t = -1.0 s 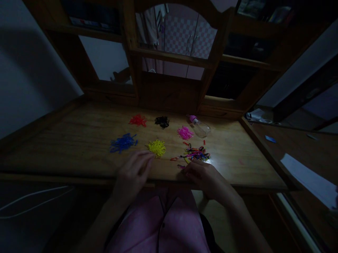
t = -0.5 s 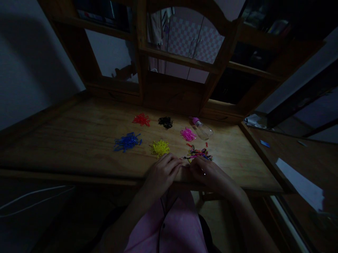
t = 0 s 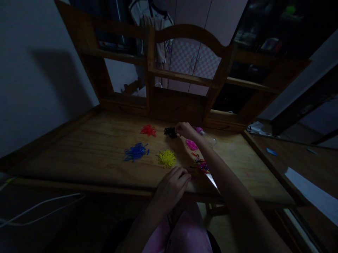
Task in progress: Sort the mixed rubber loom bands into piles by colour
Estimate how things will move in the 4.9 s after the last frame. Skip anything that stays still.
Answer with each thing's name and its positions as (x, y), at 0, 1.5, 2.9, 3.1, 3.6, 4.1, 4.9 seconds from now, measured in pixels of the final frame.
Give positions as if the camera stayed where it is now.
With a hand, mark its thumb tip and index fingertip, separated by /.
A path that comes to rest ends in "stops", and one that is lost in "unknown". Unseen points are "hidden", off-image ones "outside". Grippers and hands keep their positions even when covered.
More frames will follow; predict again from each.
pink rubber band: hidden (200, 156) (198, 143) hidden hidden hidden hidden
left hand: (188, 180)/(193, 178) (192, 168)/(191, 161) (189, 167)/(190, 166) stops
right hand: (178, 130)/(176, 132) (202, 153)/(202, 154) (199, 145)/(199, 146) (203, 141)/(200, 142) (209, 168)/(205, 163) (205, 166)/(201, 165) (204, 166)/(204, 162)

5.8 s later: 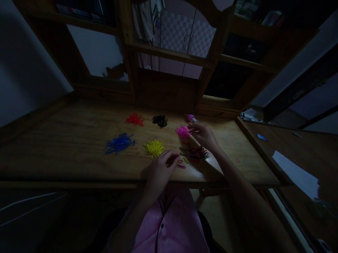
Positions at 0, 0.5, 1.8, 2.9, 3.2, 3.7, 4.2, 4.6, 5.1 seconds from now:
pink rubber band: hidden hidden hidden hidden (189, 150) (191, 137) (189, 130) hidden hidden
right hand: (192, 133)/(188, 129) (193, 154)/(188, 153) (188, 148)/(189, 148) (188, 148)/(187, 147) (192, 155)/(191, 155) (193, 137)/(192, 136) (191, 129)/(187, 130) (191, 130)/(188, 128) (188, 145)/(188, 145)

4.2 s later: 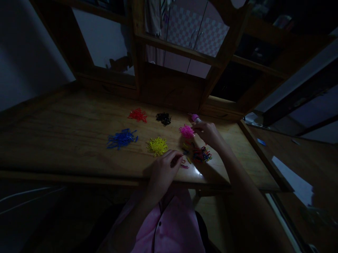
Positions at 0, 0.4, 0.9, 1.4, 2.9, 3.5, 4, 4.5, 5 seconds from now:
left hand: (181, 158)/(184, 158) (181, 158)/(184, 157) (181, 158)/(184, 159) (181, 159)/(184, 158) (187, 154)/(190, 155) (177, 150)/(181, 149) (183, 150)/(186, 151) (186, 155)/(189, 155) (189, 148)/(195, 144)
right hand: (196, 130)/(191, 130) (196, 130)/(193, 128) (192, 145)/(192, 145) (186, 139)/(186, 137) (222, 121)/(219, 117) (220, 122)/(217, 119) stops

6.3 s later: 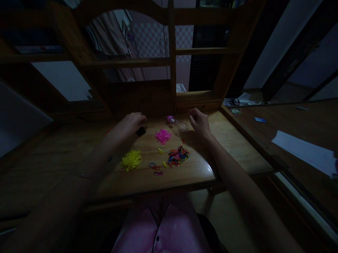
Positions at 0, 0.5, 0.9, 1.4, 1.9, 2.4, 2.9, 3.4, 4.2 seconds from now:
left hand: (146, 126)/(147, 126) (154, 165)/(156, 164) (158, 161)/(159, 162) (175, 158)/(178, 159) (175, 160)/(177, 162) (169, 157)/(170, 158) (180, 153)/(179, 156) (182, 154)/(181, 155) (173, 164)/(171, 165)

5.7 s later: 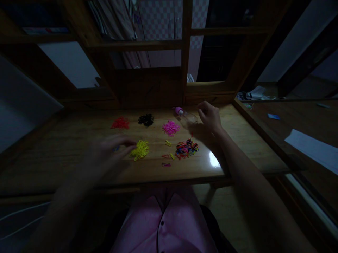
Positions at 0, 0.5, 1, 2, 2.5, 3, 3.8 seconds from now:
yellow rubber band: (168, 143) (168, 143) (145, 143) hidden hidden hidden hidden
yellow rubber band: (172, 157) (172, 157) (172, 157) (172, 157) (143, 145) hidden hidden
left hand: (133, 147)/(134, 147) (165, 147)/(170, 148) (145, 144)/(145, 145) (172, 155)/(170, 157) (144, 144)/(144, 144) (169, 158)/(170, 159) (182, 157)/(189, 158)

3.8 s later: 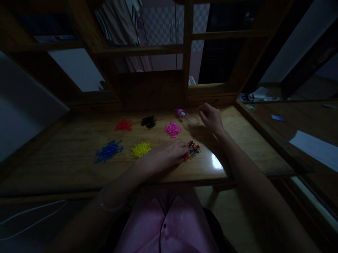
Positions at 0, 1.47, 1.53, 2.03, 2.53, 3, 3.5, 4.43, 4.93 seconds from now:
small bunch of red rubber bands: (185, 158) (170, 147) (165, 145) (120, 126) hidden hidden hidden hidden hidden
left hand: (184, 158)/(191, 160) (167, 150)/(168, 150) (162, 147)/(163, 147) (121, 126)/(120, 125) (121, 136)/(120, 134) (126, 127)/(127, 126) (149, 133)/(150, 132) unknown
right hand: (201, 112)/(198, 112) (201, 112)/(199, 111) (201, 112)/(198, 111) (202, 112)/(199, 111) (202, 113)/(199, 112) (201, 113)/(199, 112) (201, 113)/(199, 112) (193, 152)/(187, 148) (181, 162)/(176, 157)

